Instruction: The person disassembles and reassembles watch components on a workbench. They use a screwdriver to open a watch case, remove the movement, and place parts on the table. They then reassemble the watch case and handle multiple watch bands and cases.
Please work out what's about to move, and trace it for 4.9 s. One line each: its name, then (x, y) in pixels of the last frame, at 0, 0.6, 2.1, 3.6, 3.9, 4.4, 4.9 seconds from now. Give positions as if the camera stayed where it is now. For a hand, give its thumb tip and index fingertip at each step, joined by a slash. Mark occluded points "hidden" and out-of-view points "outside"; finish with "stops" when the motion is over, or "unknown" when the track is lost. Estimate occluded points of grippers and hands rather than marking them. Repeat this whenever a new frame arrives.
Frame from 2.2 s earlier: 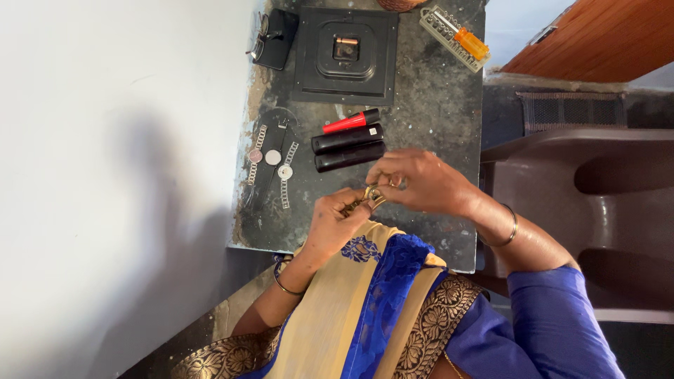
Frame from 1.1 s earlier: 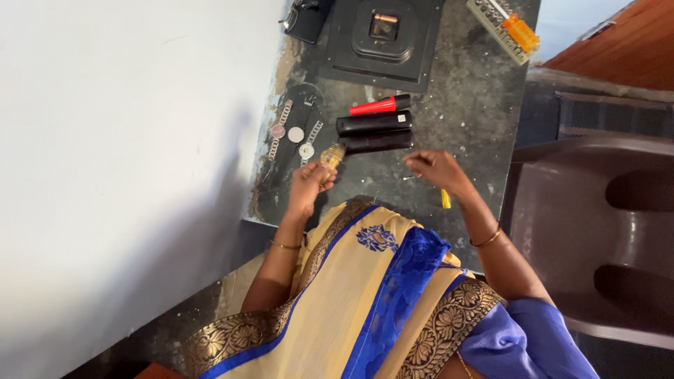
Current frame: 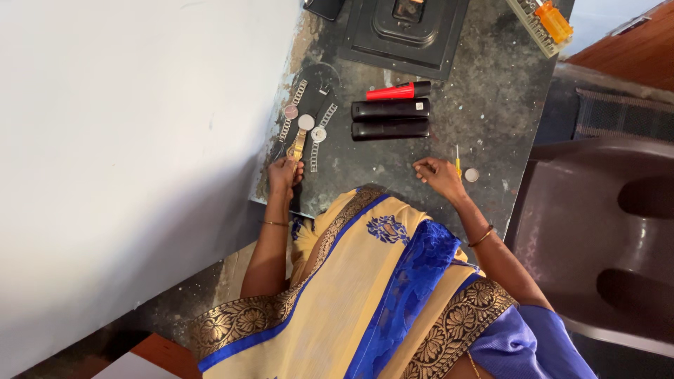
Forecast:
gold wristwatch: (297, 148) (302, 165) (309, 150) (299, 151) stops
left hand: (293, 151)/(300, 154) (298, 167)/(304, 170) (314, 166)/(307, 163) (343, 186)/(343, 183) (343, 186)/(343, 183) (345, 186)/(345, 183) (344, 182)/(347, 178)
right hand: (419, 168)/(416, 165) (419, 167)/(417, 163) (420, 167)/(417, 165) (430, 177)/(433, 171) (427, 172)/(432, 170) (414, 110)/(411, 88) (404, 104)/(407, 87)

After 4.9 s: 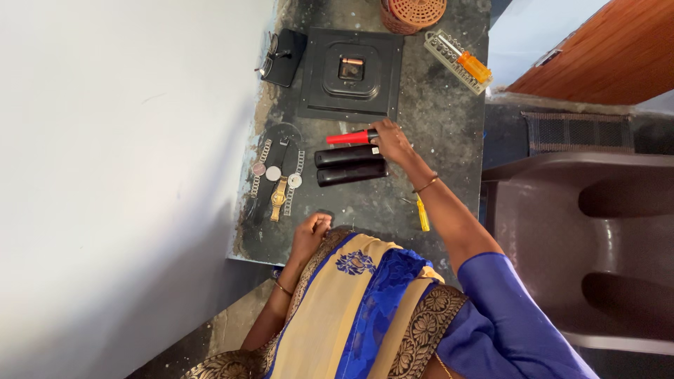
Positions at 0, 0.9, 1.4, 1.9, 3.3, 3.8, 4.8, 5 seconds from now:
red and black flashlight: (354, 138) (343, 187) (342, 195) (353, 190) (348, 189) (352, 190) (342, 188) (348, 191)
left hand: (327, 221)/(330, 216) (356, 178)/(351, 168) (354, 184)/(351, 171) (366, 182)/(356, 167) (374, 181)/(358, 174) (366, 190)/(363, 179) (357, 183)/(344, 172) (366, 185)/(352, 177)
right hand: (372, 141)/(371, 126) (365, 158)/(364, 159) (356, 156)/(360, 163) (353, 155)/(357, 160) (361, 181)/(361, 179) (370, 193)/(368, 182) (370, 167)/(368, 163) (369, 155)/(373, 161)

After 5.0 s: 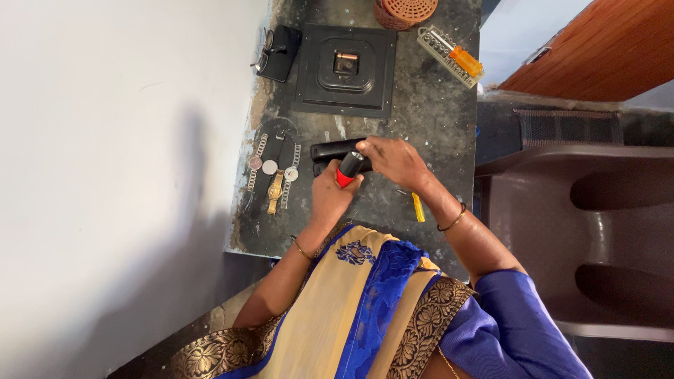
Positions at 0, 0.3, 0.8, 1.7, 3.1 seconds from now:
red and black flashlight: (343, 180) (349, 182) (351, 188) (351, 196) (357, 194)
left hand: (361, 177)/(347, 170) (367, 179)/(351, 169) (367, 188)/(362, 178) (373, 202)/(368, 194) (378, 198)/(364, 186)
right hand: (363, 148)/(368, 154) (345, 166)/(362, 164) (348, 177)/(353, 169) (367, 191)/(354, 181) (377, 182)/(363, 173)

